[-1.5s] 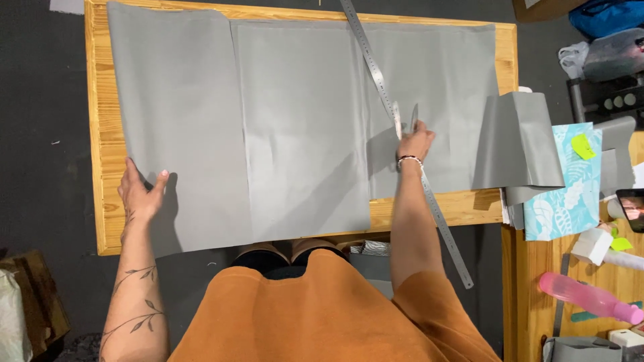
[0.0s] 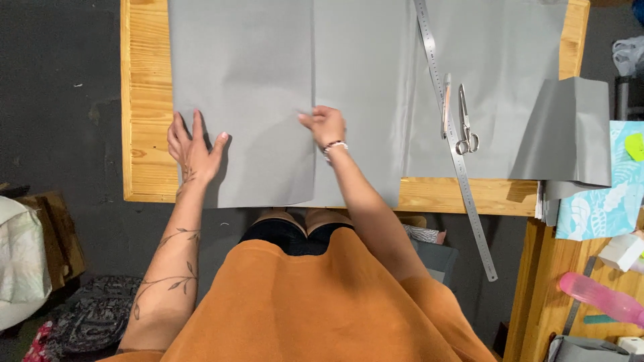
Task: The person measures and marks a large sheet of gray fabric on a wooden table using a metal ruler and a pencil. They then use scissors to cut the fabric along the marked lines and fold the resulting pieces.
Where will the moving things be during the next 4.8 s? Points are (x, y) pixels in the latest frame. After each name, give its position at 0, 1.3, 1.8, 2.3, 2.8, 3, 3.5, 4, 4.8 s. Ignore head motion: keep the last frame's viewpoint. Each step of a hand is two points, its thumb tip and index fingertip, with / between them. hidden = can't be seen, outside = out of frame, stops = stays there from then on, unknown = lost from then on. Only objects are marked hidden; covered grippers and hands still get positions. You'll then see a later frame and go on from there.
large gray fabric sheet: (337, 96) (338, 96) (347, 86) (357, 87) stops
shorter metal ruler: (574, 312) (574, 312) (574, 312) (574, 312) (574, 312) (574, 312) (574, 312) (547, 306) (513, 219)
pink plastic bottle: (604, 299) (604, 299) (604, 299) (604, 299) (599, 297) (606, 297) (617, 310) (613, 301) (613, 301)
left hand: (225, 135)/(196, 112) (255, 158)/(243, 127) (337, 163)/(338, 156) (408, 176)/(402, 175) (447, 212)/(442, 211) (456, 209)/(451, 208) (451, 205)/(447, 204) (463, 223)/(458, 222) (472, 141)/(471, 162)
right hand: (300, 119)/(313, 112) (413, 148)/(416, 145) (450, 164)/(433, 168) (536, 268)/(528, 261) (581, 276)/(598, 303) (610, 277)/(606, 299) (613, 290)/(580, 292) (543, 292)/(561, 282) (473, 169)/(471, 153)

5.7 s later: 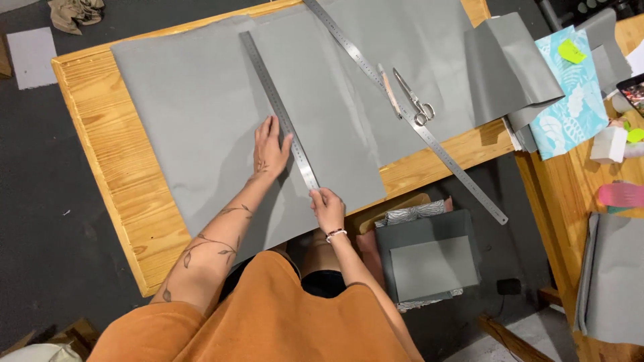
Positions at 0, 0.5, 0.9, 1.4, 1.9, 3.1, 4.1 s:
large gray fabric sheet: (297, 106) (297, 106) (297, 106) (297, 106) (287, 133) (301, 124) (338, 115)
shorter metal ruler: (282, 116) (285, 130) (288, 139) (288, 143) (304, 139) (298, 121) (367, 85)
left hand: (290, 136)/(276, 116) (296, 157)/(287, 135) (297, 158)/(288, 136) (297, 159)/(287, 137) (294, 240)/(299, 214) (236, 210)/(233, 212) (282, 197)/(272, 201)
right hand: (314, 191)/(310, 197) (324, 215)/(321, 210) (327, 227)/(334, 218) (329, 228)/(333, 218) (345, 212)/(352, 206) (347, 202)/(356, 200) (391, 161)/(427, 145)

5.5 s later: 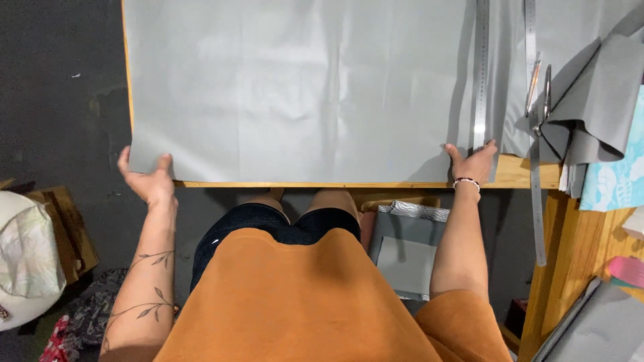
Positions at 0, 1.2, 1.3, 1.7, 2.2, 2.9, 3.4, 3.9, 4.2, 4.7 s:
large gray fabric sheet: (327, 85) (347, 71) stops
shorter metal ruler: (482, 65) (300, 49) (299, 52) (301, 52) (255, 76) (165, 76) (152, 71) (147, 51) (151, 47) (140, 47)
pencil: (532, 86) (532, 86) (532, 86) (550, 82) (555, 75) (162, 181) (160, 197) (144, 204) (137, 199) (115, 203)
left hand: (168, 152)/(132, 146) (305, 119)/(297, 94) (303, 119)/(295, 94) (304, 119)/(287, 91) (263, 144)/(252, 126) (177, 149)/(169, 126) (160, 113)/(153, 83) (138, 38)/outside (145, 32)/outside (138, 39)/outside
right hand: (449, 145)/(493, 142) (318, 158)/(322, 157) (360, 148)/(360, 149) (518, 110)/(524, 105) (535, 95)/(541, 92) (215, 161)/(208, 165) (200, 181)/(208, 179) (192, 190)/(205, 197) (167, 184)/(193, 181) (149, 191)/(166, 183)

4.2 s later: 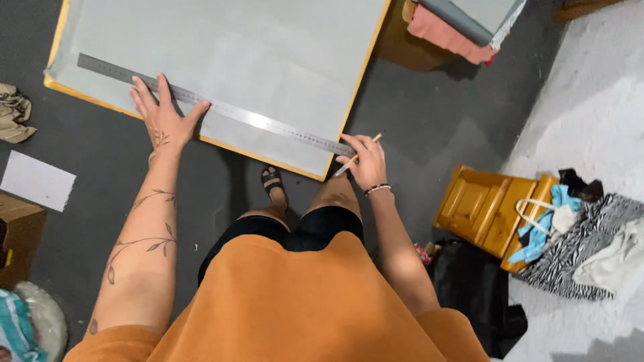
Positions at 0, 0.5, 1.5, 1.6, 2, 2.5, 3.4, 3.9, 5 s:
shorter metal ruler: (219, 109) (216, 119) (216, 127) stops
pencil: (357, 155) (354, 175) stops
left hand: (207, 104)/(159, 74) (209, 117)/(166, 90) (211, 131)/(177, 105) (211, 130)/(177, 106) (213, 132)/(179, 108) (211, 130)/(178, 106) (211, 129)/(179, 106) (210, 127)/(179, 104) (213, 131)/(156, 102)
right hand: (337, 158)/(343, 136) (337, 176)/(336, 158) stops

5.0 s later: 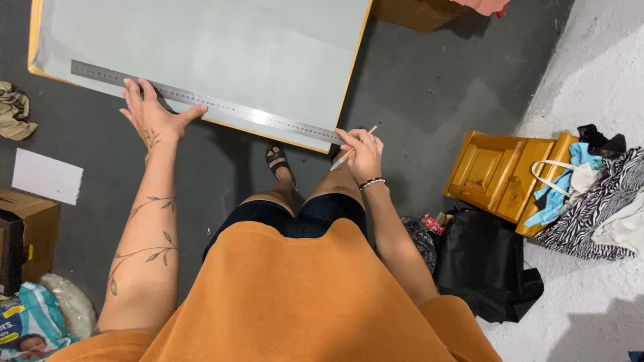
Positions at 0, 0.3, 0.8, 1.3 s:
right hand: (342, 145)/(336, 131) (343, 145)/(336, 131) (348, 144)/(337, 131) (356, 148)/(337, 128)

